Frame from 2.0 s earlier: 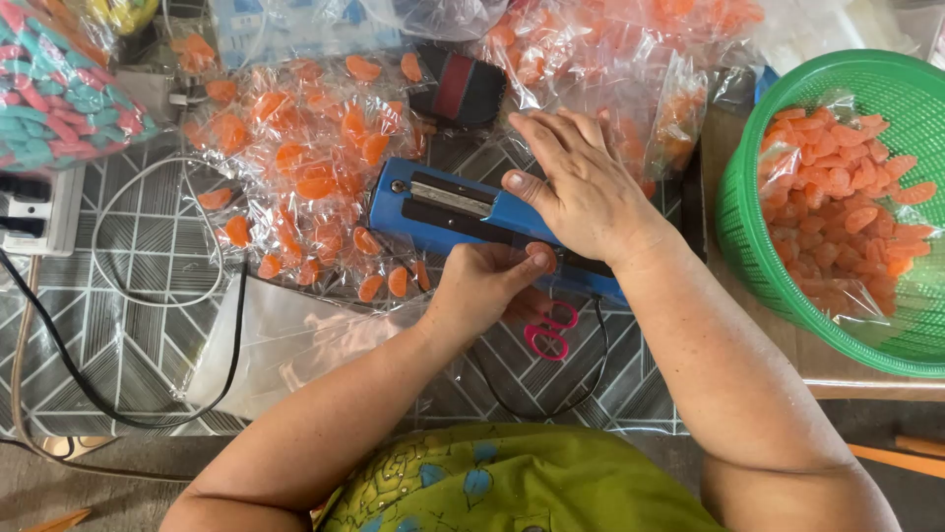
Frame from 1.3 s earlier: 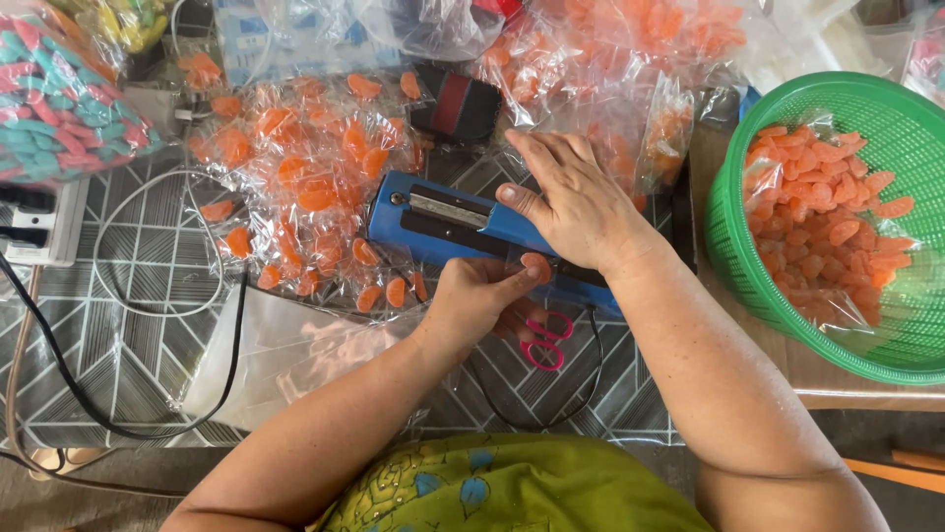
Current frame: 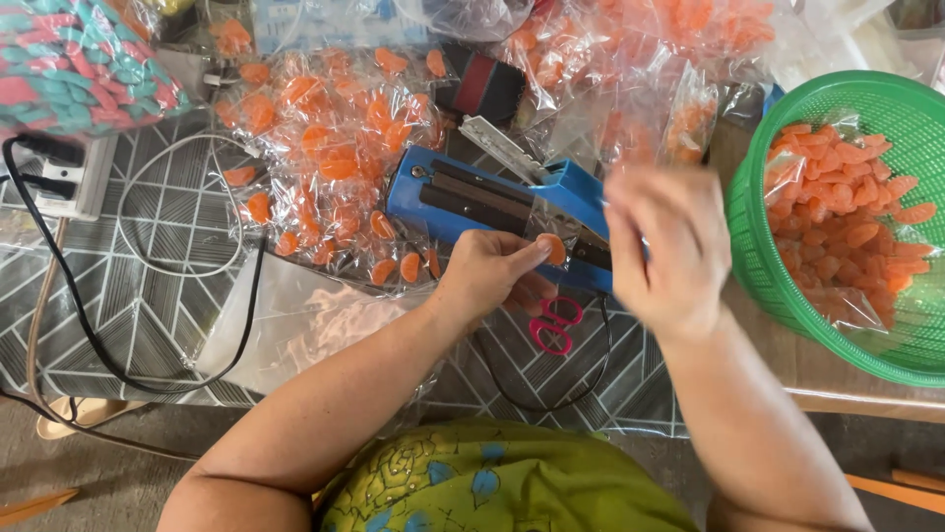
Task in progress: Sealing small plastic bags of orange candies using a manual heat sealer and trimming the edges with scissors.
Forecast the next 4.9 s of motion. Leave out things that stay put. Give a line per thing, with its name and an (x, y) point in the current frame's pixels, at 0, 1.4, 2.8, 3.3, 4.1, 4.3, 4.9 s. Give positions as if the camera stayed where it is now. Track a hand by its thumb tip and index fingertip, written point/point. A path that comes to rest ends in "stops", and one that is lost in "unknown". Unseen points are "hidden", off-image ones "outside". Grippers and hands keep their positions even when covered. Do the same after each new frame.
left hand: (553, 247)/(553, 264) (542, 241)/(524, 275) (532, 262)/(546, 275) (535, 264)/(547, 273) (534, 263)/(540, 275) (525, 256)/(546, 272) (525, 259)/(536, 281)
right hand: (601, 203)/(607, 189) (593, 272)/(569, 227) (521, 141)/(542, 112) (520, 137)/(539, 119) (547, 131)/(543, 112) (618, 152)/(621, 124) (556, 256)/(542, 205)

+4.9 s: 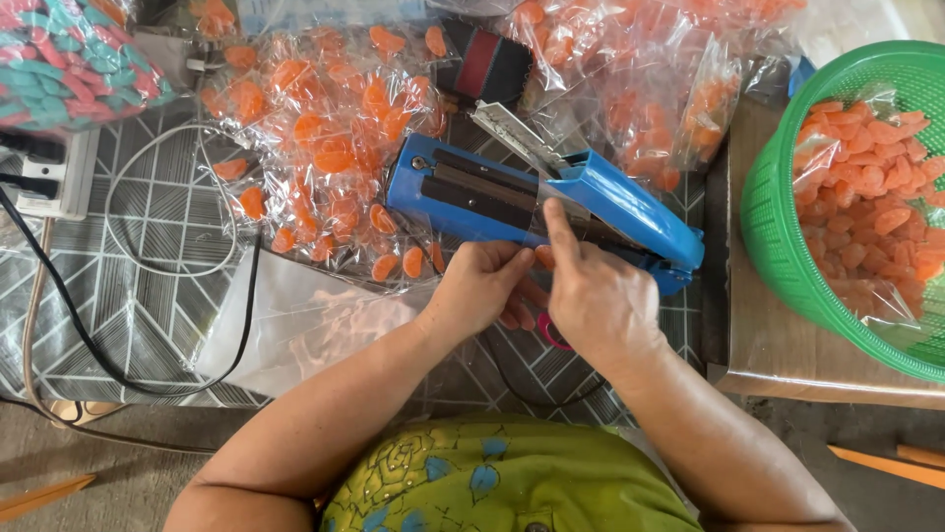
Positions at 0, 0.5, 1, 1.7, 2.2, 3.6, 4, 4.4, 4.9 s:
clear plastic sleeve with orange candies: (542, 263) (562, 257) (548, 297) (541, 284) (550, 294) (547, 302) (550, 297) (561, 307) (524, 284)
orange candy slice: hidden hidden hidden hidden hidden (593, 279) (568, 279) hidden hidden
left hand: (534, 253)/(546, 275) (551, 253)/(535, 274) (528, 300)/(521, 325) (552, 265)/(561, 271) (577, 297)/(569, 294) (578, 310)/(577, 294) (568, 299)/(571, 273) (571, 329)/(582, 294) (531, 325)/(545, 321)
right hand: (567, 250)/(552, 196) (589, 274)/(585, 218) (556, 299)/(547, 295) (659, 335)/(662, 311) (872, 218)/(889, 206) (600, 270)/(601, 271) (590, 304)/(583, 269) (591, 313)/(589, 302) (539, 246)/(544, 254)

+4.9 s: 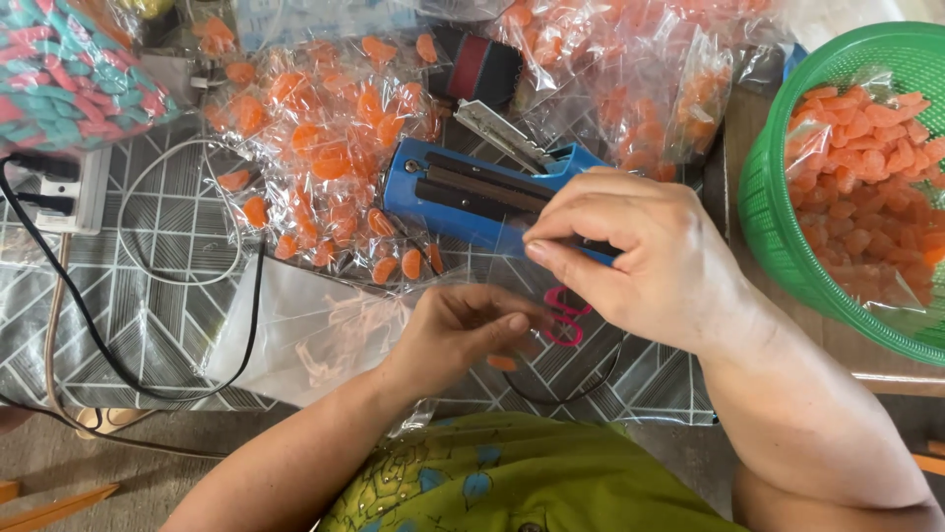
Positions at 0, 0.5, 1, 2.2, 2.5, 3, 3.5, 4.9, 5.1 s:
clear plastic sleeve with orange candies: (517, 281) (508, 248) (520, 242) (536, 272) (540, 268) (543, 267) (548, 258) stops
orange candy slice: hidden hidden (522, 246) (536, 282) (537, 283) (539, 283) (550, 235) stops
left hand: (528, 322)/(543, 317) (515, 260)/(518, 255) (519, 271)/(519, 273) (533, 312)/(536, 297) (542, 297)/(541, 302) (548, 310)/(543, 306) (558, 248)/(559, 264) (549, 280)/(556, 259) (524, 287)/(555, 255)
right hand: (526, 241)/(531, 249) (560, 276)/(542, 252) (495, 321)/(529, 214) (552, 281)/(550, 260) (537, 276)/(538, 277) (563, 246)/(551, 270) (572, 128)/(579, 41) (523, 150)/(538, 99) (522, 148)/(540, 103)

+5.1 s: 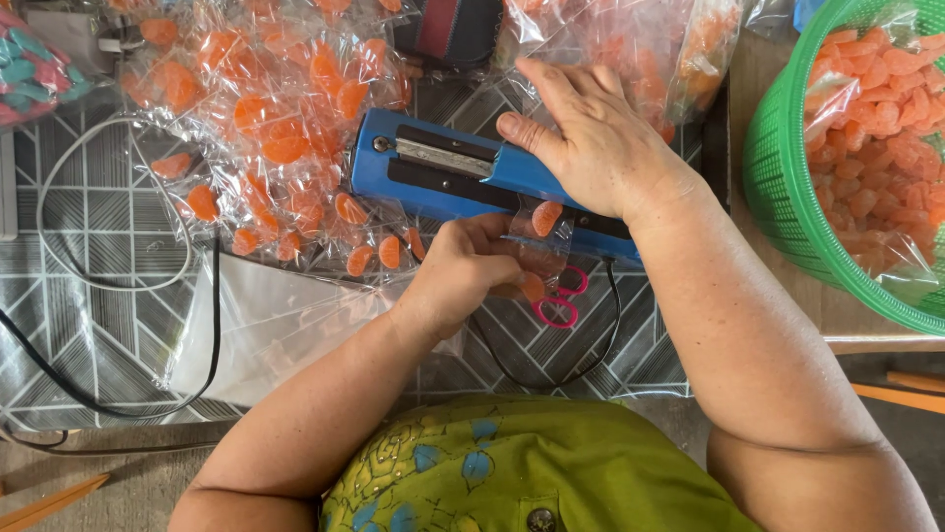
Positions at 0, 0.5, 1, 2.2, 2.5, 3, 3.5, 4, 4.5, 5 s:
blue heat sealer: (509, 180) (510, 181) (509, 180) (531, 172) (531, 172) (531, 172) (534, 180) (510, 178) stops
clear plastic sleeve with orange candies: (542, 241) (541, 241) (541, 243) (538, 239) (537, 240) (557, 216) (540, 246) (533, 251) stops
left hand: (516, 276)/(548, 236) (541, 250)/(549, 235) (539, 260)/(549, 237) (538, 246)/(546, 238) (538, 239)/(548, 239) (550, 227)/(536, 234) (531, 250)/(541, 250) (525, 249)/(536, 247) (536, 261)/(540, 246) (538, 264)/(540, 247)
right hand: (509, 118)/(526, 59) (506, 123)/(523, 67) (506, 122)/(521, 71) (590, 236)/(551, 187) (551, 221)/(520, 175) (605, 248)/(580, 202) (600, 94)/(582, 4) (511, 117)/(526, 56) (508, 117)/(522, 65) (509, 117)/(521, 64)

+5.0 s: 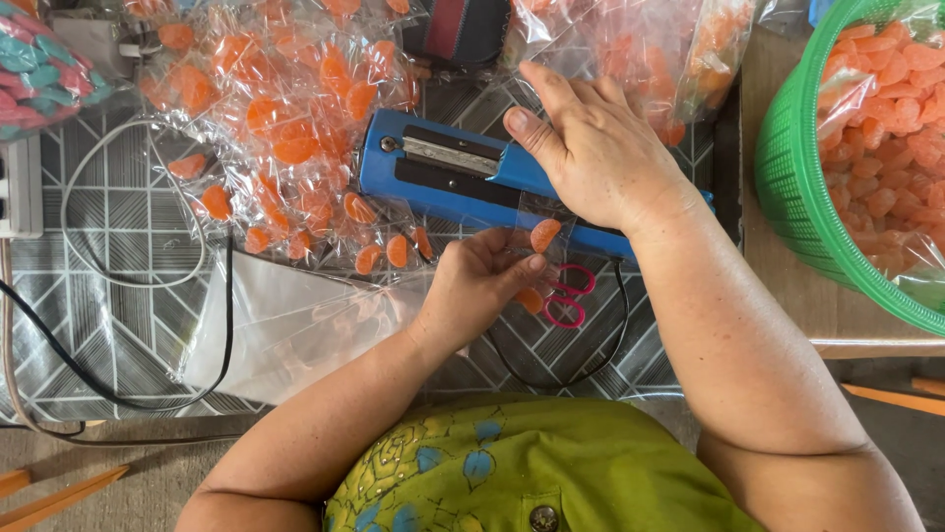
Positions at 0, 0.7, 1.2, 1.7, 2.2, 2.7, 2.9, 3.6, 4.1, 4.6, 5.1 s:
blue heat sealer: (514, 177) (517, 178) (537, 178) stops
clear plastic sleeve with orange candies: (539, 251) (539, 248) (541, 246) (532, 252) (569, 229) (561, 274) (544, 274) (555, 282) (546, 283) (540, 290) (548, 302)
orange candy slice: (545, 233) (543, 232) (542, 238) (535, 241) (534, 285) (533, 331) (533, 350) (533, 322) (525, 320) (520, 325) (523, 330)
orange candy slice: hidden hidden hidden hidden hidden hidden hidden hidden hidden (568, 269) (562, 296)
left hand: (543, 261)/(546, 245) (538, 252)/(542, 243) (544, 256)/(550, 244) (540, 258)/(542, 248) (567, 248)/(572, 232) (560, 296)/(538, 293) (553, 243)/(565, 240) (570, 276)/(568, 276) (568, 283)/(568, 261) (561, 296)/(576, 259) (574, 332)/(589, 265)
right hand: (512, 115)/(526, 62) (514, 108)/(524, 67) (586, 261)/(562, 214) (547, 233)/(522, 172) (607, 251)/(591, 204) (545, 304)/(539, 286) (526, 337)/(525, 325) (901, 131)/(907, 98) (944, 93)/outside (574, 268)/(577, 251) (573, 293)/(555, 288)

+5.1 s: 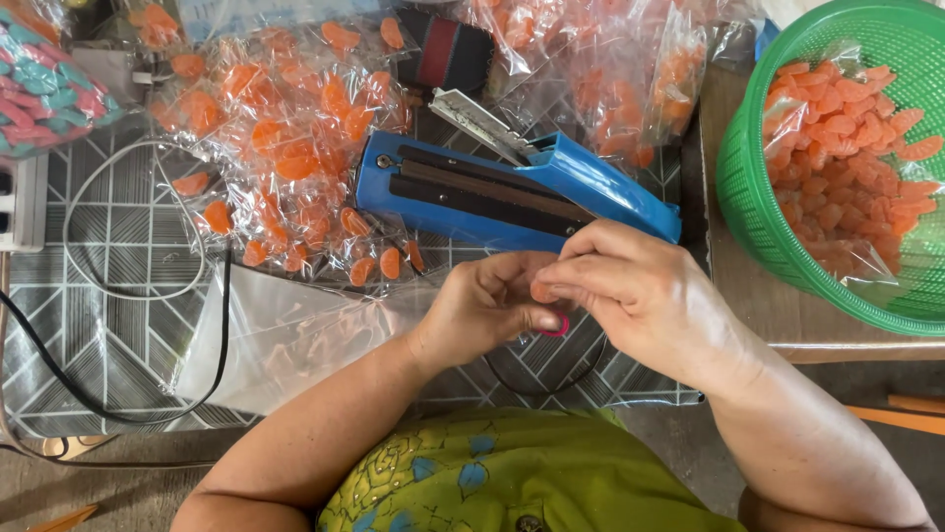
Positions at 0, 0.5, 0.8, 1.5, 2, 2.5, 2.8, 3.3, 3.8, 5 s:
blue heat sealer: (520, 192) (520, 192) (520, 192) (520, 192) (507, 191) (500, 195) (498, 196) (498, 195) (497, 194) (513, 193)
clear plastic sleeve with orange candies: (532, 299) (535, 301) (528, 296) (507, 255) stops
orange candy slice: (508, 327) (511, 330) (512, 332) (505, 300) (509, 297) (511, 301) stops
orange candy slice: (543, 290) (535, 305) (531, 313) (522, 260) (517, 232) stops
left hand: (556, 328)/(569, 267) (540, 313)/(557, 300) (528, 303)/(542, 286) (525, 265)/(518, 271) (522, 251)/(517, 272) (528, 268)/(530, 269) (533, 287)/(530, 270) (533, 290)/(532, 277) (530, 291)/(530, 277) (527, 282)/(521, 277)
right hand: (554, 287)/(537, 283) (554, 288)/(553, 278) (548, 285)/(562, 231) (484, 332)/(495, 206) (535, 110)/(520, 49) (492, 127)/(502, 94) (491, 130)/(500, 111) (492, 129)/(498, 119) (491, 130)/(498, 120) (544, 248)/(527, 188)

